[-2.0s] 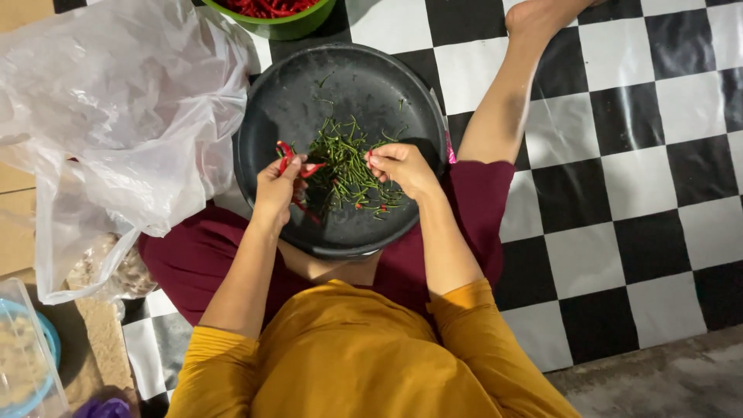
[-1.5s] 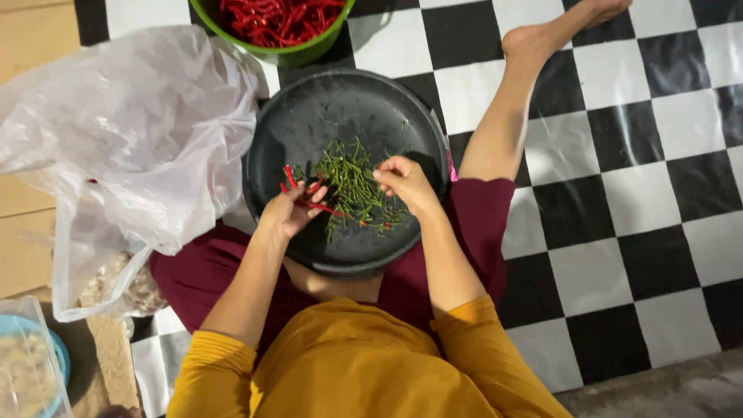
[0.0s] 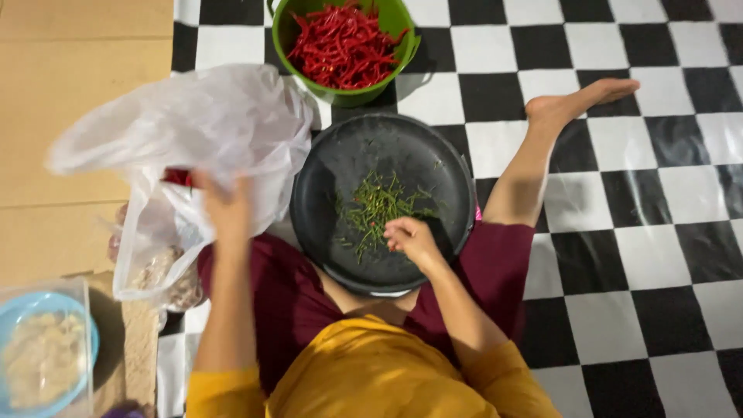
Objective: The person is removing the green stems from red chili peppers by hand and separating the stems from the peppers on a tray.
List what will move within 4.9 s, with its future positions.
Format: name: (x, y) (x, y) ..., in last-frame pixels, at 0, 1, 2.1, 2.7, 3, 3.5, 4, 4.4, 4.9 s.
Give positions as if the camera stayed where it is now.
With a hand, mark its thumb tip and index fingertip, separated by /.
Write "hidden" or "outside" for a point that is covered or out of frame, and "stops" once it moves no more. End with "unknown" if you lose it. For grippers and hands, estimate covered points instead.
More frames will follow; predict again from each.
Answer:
white plastic bag: (197, 157) (217, 164) (215, 146) (200, 160) stops
large handful of red chilies: hidden hidden hidden (96, 153) (68, 164) (198, 103) (396, 175) (384, 174) (384, 174)
left hand: (245, 176)/(201, 170) (260, 150)/(260, 145) (228, 150)/(219, 134) (92, 164)/(71, 136) (12, 159)/outside (25, 103)/(80, 111) (373, 198)/(364, 148) (94, 241)/(97, 254) (105, 274)/(106, 277)

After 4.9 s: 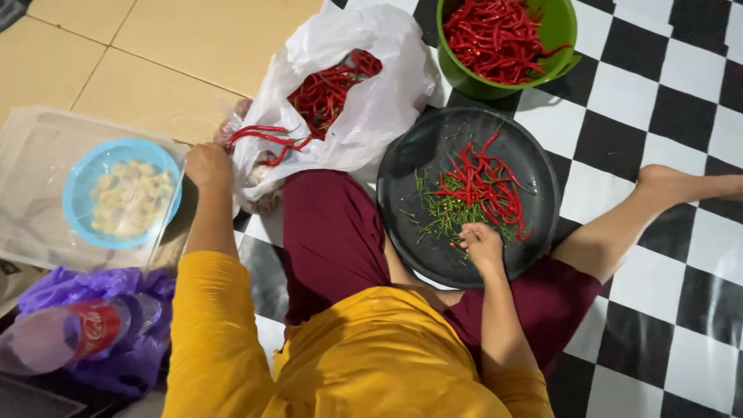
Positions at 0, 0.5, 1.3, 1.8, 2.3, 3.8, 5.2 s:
left hand: (211, 152)/(210, 155) (229, 115)/(224, 111) (145, 135)/(154, 136) (461, 208)/(475, 179) (447, 211)/(459, 192) (463, 213)/(467, 202) (491, 48)/(486, 49)
right hand: (468, 234)/(464, 229) (467, 232)/(463, 227) (467, 229)/(466, 224) (480, 234)/(478, 227) (485, 224)/(486, 216) (481, 222)/(487, 214) (487, 226)/(486, 227)

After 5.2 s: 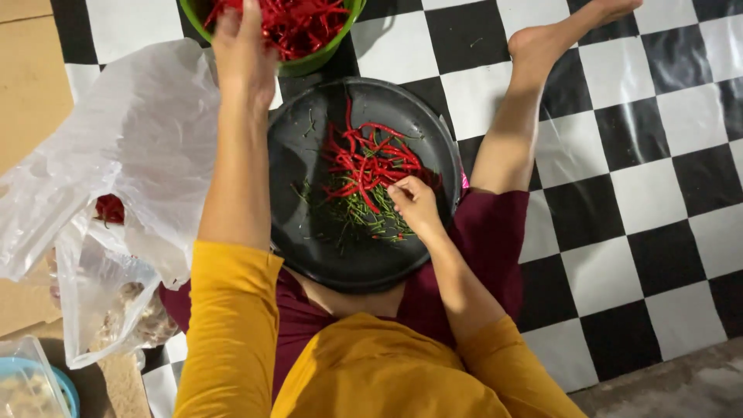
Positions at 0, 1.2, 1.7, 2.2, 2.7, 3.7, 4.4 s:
bunch of red chilies: hidden hidden (349, 191) (354, 201) (325, 189) (327, 191) (321, 198)
left hand: (247, 11)/(245, 11) (350, 209)/(343, 201) (339, 208)/(341, 205) (351, 215)/(347, 202) (328, 195)/(324, 193) (331, 186)/(334, 182) (321, 195)/(325, 191)
right hand: (392, 191)/(393, 192) (371, 210)/(376, 202) (376, 186)/(376, 170) (363, 199)/(365, 197) (398, 187)/(402, 171) (353, 201)/(351, 195) (344, 232)/(347, 225)

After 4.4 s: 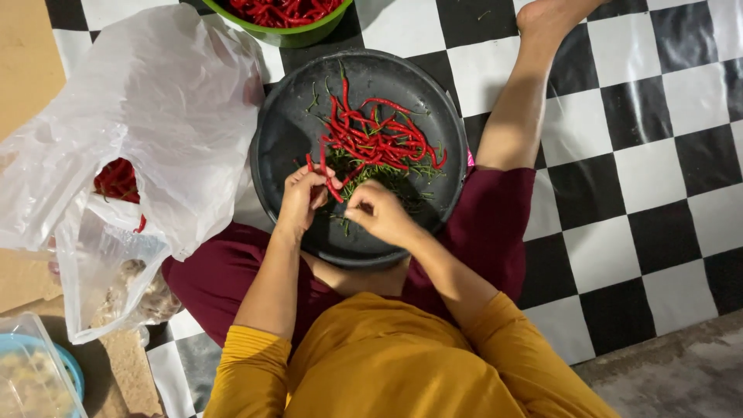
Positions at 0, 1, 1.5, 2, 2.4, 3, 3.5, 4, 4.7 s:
bunch of red chilies: (325, 178) (324, 177) (322, 178) (328, 196) (314, 177) (326, 181) (300, 171) (316, 175) (315, 174)
left hand: (324, 175)/(329, 171) (337, 165)/(343, 171) (332, 167)/(338, 176) (356, 194)/(340, 210) (334, 164)/(339, 161) (339, 164)/(346, 181) (316, 156)/(319, 164) (332, 164)/(329, 172) (329, 168)/(329, 174)
right hand: (349, 212)/(351, 205) (351, 196)/(356, 198) (340, 217)/(345, 225) (357, 172)/(355, 160) (379, 163)/(383, 161) (377, 154)/(384, 164) (347, 144)/(351, 140) (344, 183)/(346, 183) (349, 166)/(349, 160)

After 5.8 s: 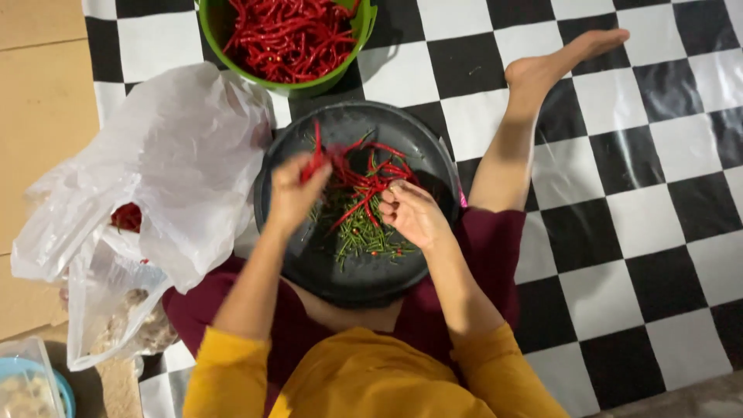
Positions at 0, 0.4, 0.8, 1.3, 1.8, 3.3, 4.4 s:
red chili pepper: hidden hidden hidden (373, 192) (373, 195) (388, 177) hidden
left hand: (329, 170)/(323, 168) (287, 59)/(289, 12) (326, 162)/(318, 162) (365, 205)/(367, 200) (363, 205)/(368, 201) (381, 183)/(381, 176) (381, 151)/(382, 150)
right hand: (394, 188)/(393, 190) (385, 208)/(384, 205) (375, 237)/(372, 226) (387, 190)/(383, 184) (398, 181)/(396, 192) (402, 176)/(403, 175) (394, 211)/(396, 202)

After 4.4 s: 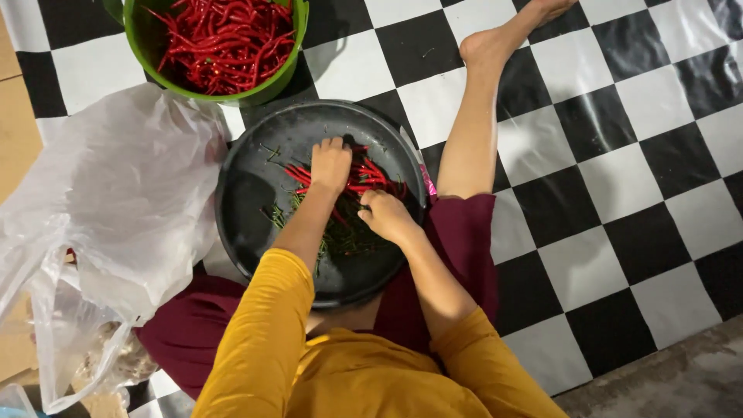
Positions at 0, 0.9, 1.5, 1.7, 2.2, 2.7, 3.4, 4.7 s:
few red chilies: hidden (330, 174) (282, 190) (292, 204) (307, 197) (315, 199) (253, 110) hidden
few long red chilies: hidden hidden hidden hidden hidden hidden (302, 190) (288, 161)
left hand: (344, 154)/(345, 153) (326, 183)/(323, 179) (286, 195)/(277, 193) (288, 209)/(283, 209) (306, 194)/(306, 198) (326, 201)/(321, 198) (249, 106)/(255, 117) (284, 157)/(285, 148)
right hand: (363, 215)/(365, 205) (377, 174)/(375, 175) (359, 202)/(359, 192) (357, 200)/(355, 193) (324, 208)/(325, 201) (334, 204)/(338, 192) (367, 194)/(365, 193) (356, 214)/(354, 209)

